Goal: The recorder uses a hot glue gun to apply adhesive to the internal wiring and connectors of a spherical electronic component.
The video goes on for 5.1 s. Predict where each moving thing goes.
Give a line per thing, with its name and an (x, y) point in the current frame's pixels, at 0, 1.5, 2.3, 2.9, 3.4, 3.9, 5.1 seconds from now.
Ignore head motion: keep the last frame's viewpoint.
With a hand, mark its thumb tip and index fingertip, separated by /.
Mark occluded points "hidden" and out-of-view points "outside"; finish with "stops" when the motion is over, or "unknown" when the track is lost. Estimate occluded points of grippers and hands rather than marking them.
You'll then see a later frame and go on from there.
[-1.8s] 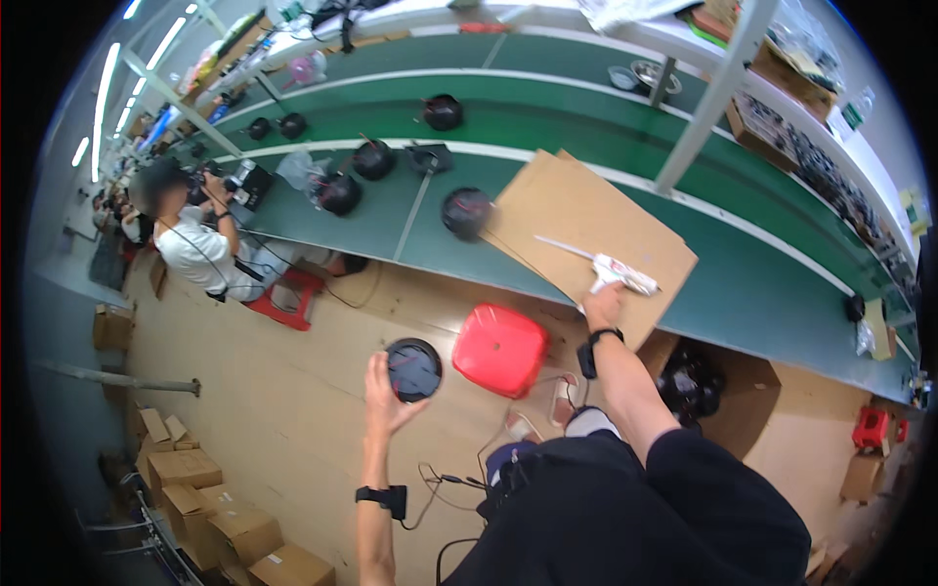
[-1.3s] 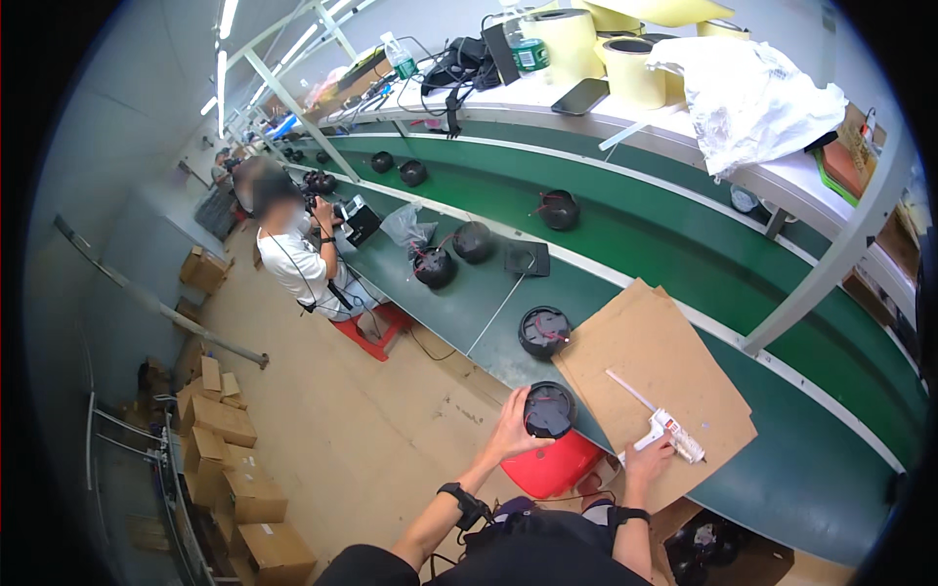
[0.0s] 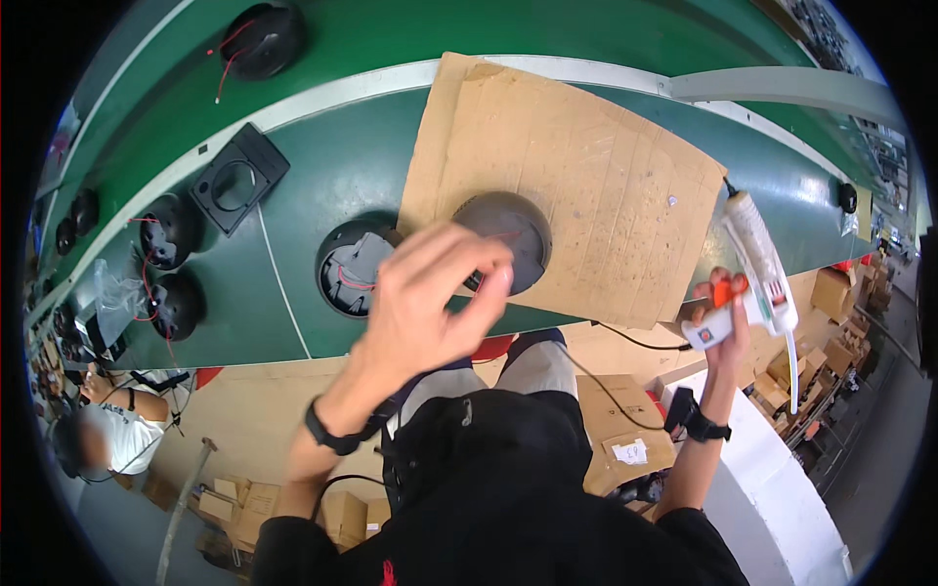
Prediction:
white hot glue gun: (758, 271) (639, 341) (635, 341) (628, 341) (632, 342) (661, 376) (627, 351)
left hand: (501, 288)/(497, 262) (535, 198)/(535, 189) (473, 279)/(488, 257) (481, 325)/(490, 297) (471, 308)/(476, 289) (476, 320)/(479, 298) (484, 329)/(482, 314)
right hand: (729, 298)/(723, 280) (613, 371)/(627, 341) (612, 371)/(626, 344) (603, 377)/(610, 345) (615, 376)/(635, 339) (630, 395)/(642, 381) (588, 385)/(596, 343)

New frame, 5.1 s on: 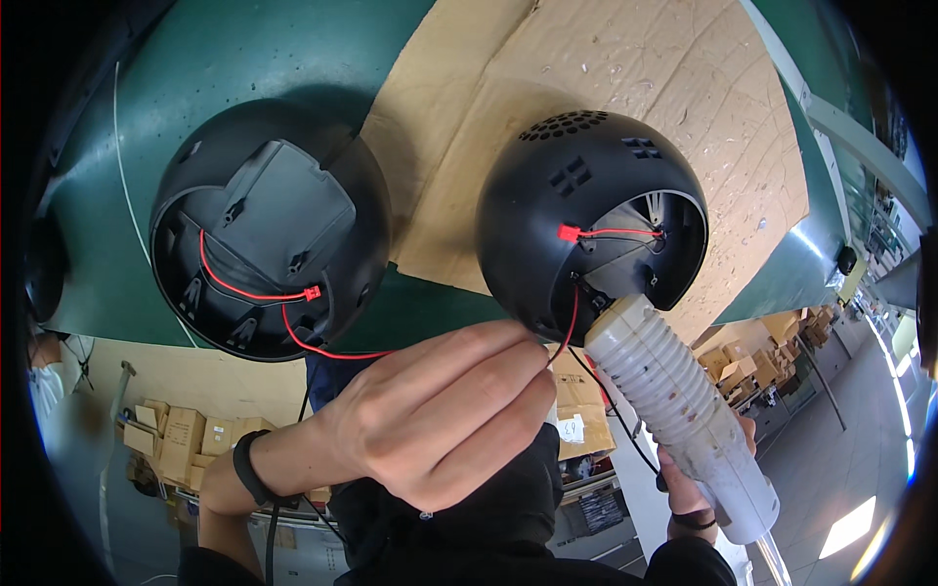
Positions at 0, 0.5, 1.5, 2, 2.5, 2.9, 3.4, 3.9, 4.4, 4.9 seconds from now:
white hot glue gun: (682, 413) (673, 422) (650, 418) (614, 427) (692, 331) (671, 370) (672, 378) (700, 380) (683, 370) (658, 363)
black spherical housing with red wires: (592, 226) (592, 226) (592, 226) (592, 226) (624, 256) (764, 242) (837, 265) stops
black spherical housing with red wires: hidden hidden hidden hidden hidden hidden hidden (781, 24) (620, 227) (683, 233)
left hand: (514, 380)/(530, 372) (502, 311)/(558, 290) (512, 248)/(551, 218) (390, 149)/(531, 45) (489, 301)/(625, 144) (721, 258)/(797, 218) (828, 222)/(842, 219) unknown
right hand: (619, 444)/(637, 385) (620, 447)/(635, 383) (584, 465)/(596, 400) (581, 434)/(592, 407) (672, 342)/(669, 327) (665, 377)/(667, 353) (660, 385)/(661, 367) (678, 395)/(680, 372) (657, 408)/(666, 376) (639, 394)/(655, 362)

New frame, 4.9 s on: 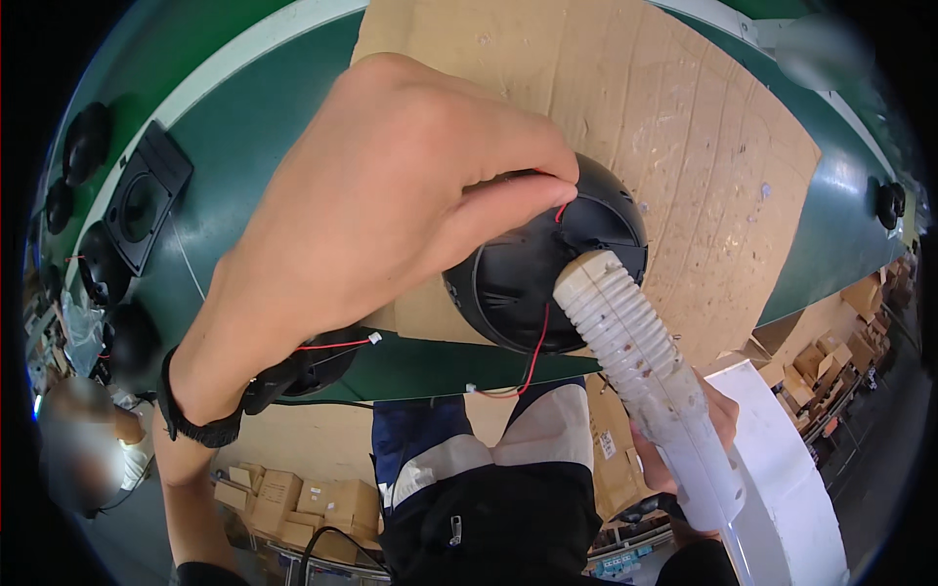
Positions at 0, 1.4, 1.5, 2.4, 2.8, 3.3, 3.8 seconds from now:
white hot glue gun: (648, 384) (663, 389) (657, 395) (656, 415) (680, 445) (698, 453) (705, 456)
left hand: (531, 198)/(539, 179) (477, 278)/(495, 252) (484, 258)/(509, 228) (495, 379)/(503, 358) (499, 386)/(514, 367) (506, 394)/(512, 365) (507, 392)/(514, 361)
right hand: (632, 419)/(641, 383) (640, 415)/(655, 395) (629, 422)/(647, 399) (622, 426)/(640, 401) (634, 458)/(649, 444) (683, 492)/(721, 461) (678, 485)/(723, 450)

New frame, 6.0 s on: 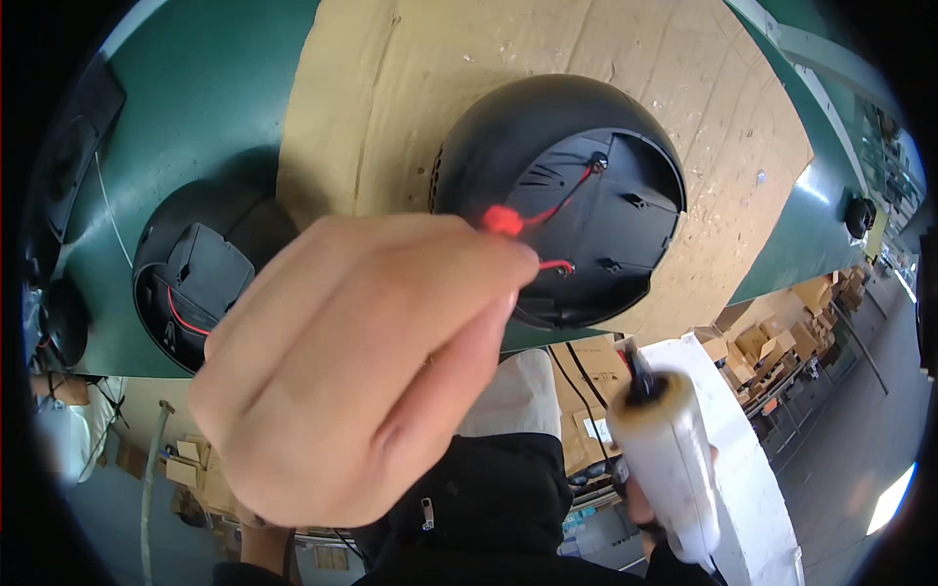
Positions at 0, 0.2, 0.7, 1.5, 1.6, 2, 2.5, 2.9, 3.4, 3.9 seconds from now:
white hot glue gun: (668, 457) (622, 408) (639, 364) (680, 370) (679, 378) (703, 357) (720, 354) (746, 326) (669, 376) (711, 365)
black spherical housing with red wires: (558, 202) (558, 202) (558, 202) (784, 170) (786, 174) (852, 201) stops
black spherical housing with red wires: hidden hidden hidden hidden hidden hidden hidden (541, 235) (585, 259) (585, 259)
left hand: (457, 277)/(492, 246) (466, 268)/(484, 234) (525, 53)/(515, 2) (784, 135)/(775, 102) (799, 153)/(787, 116) (800, 173)/(798, 165) unknown
right hand: (603, 424)/(622, 396) (596, 418)/(610, 388) (598, 391)/(604, 363) (668, 378)/(672, 353) (669, 385)/(672, 360) (686, 370)/(682, 345) (694, 396)/(688, 357) (718, 379)/(717, 339) (633, 418)/(657, 364) (694, 419)/(687, 357)

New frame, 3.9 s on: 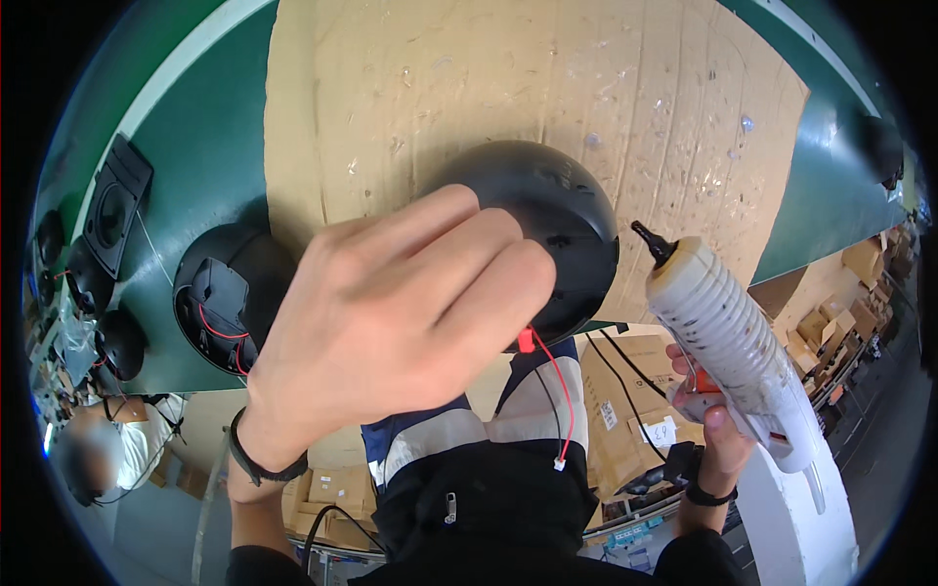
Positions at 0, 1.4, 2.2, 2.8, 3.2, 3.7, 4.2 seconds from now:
white hot glue gun: (728, 352) (640, 366) (650, 374) (657, 379) (656, 381) (644, 385) (654, 381)
left hand: (484, 284)/(484, 285) (488, 115)/(481, 72) (473, 151)/(453, 98) (448, 329)/(447, 276) (433, 317)/(427, 261) (421, 179)/(397, 134) (415, 181)/(392, 142)
right hand: (706, 416)/(705, 345) (604, 381)/(627, 362) (609, 392)/(635, 369) (613, 399)/(637, 380) (610, 399)/(632, 379) stops

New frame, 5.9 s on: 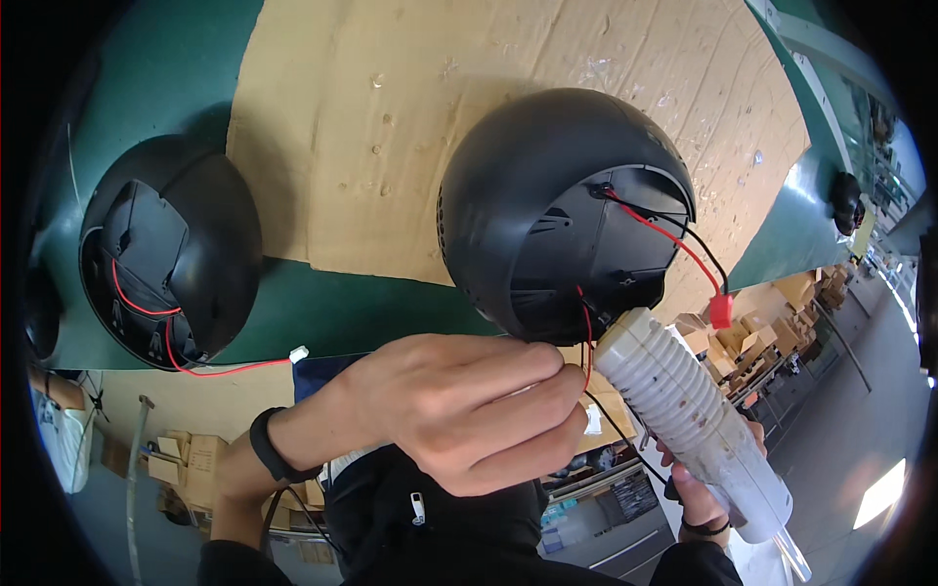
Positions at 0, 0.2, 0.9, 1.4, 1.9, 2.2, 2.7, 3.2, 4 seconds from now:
white hot glue gun: (692, 422) (693, 426) (691, 427) (687, 440) (682, 435) (682, 443) (654, 420) (638, 422) (612, 372)
black spherical housing with red wires: (566, 217) (566, 217) (566, 217) (566, 217) (566, 217) (566, 217) (566, 217) (566, 217) (471, 183)
left hand: (555, 408)/(552, 400) (553, 408)/(548, 400) (534, 411)/(550, 404) (507, 400)/(567, 385) (532, 279)/(598, 241) (553, 283)/(614, 245) (524, 203)/(564, 169) (516, 204)/(549, 166) (436, 144)/(475, 66)
right hand: (641, 451)/(721, 404) (643, 470)/(726, 421) (604, 359)/(659, 325) (628, 406)/(663, 376) (644, 464)/(668, 437) (650, 460)/(675, 441) (627, 416)/(644, 398) (600, 424)/(619, 406) (584, 399)/(596, 372)

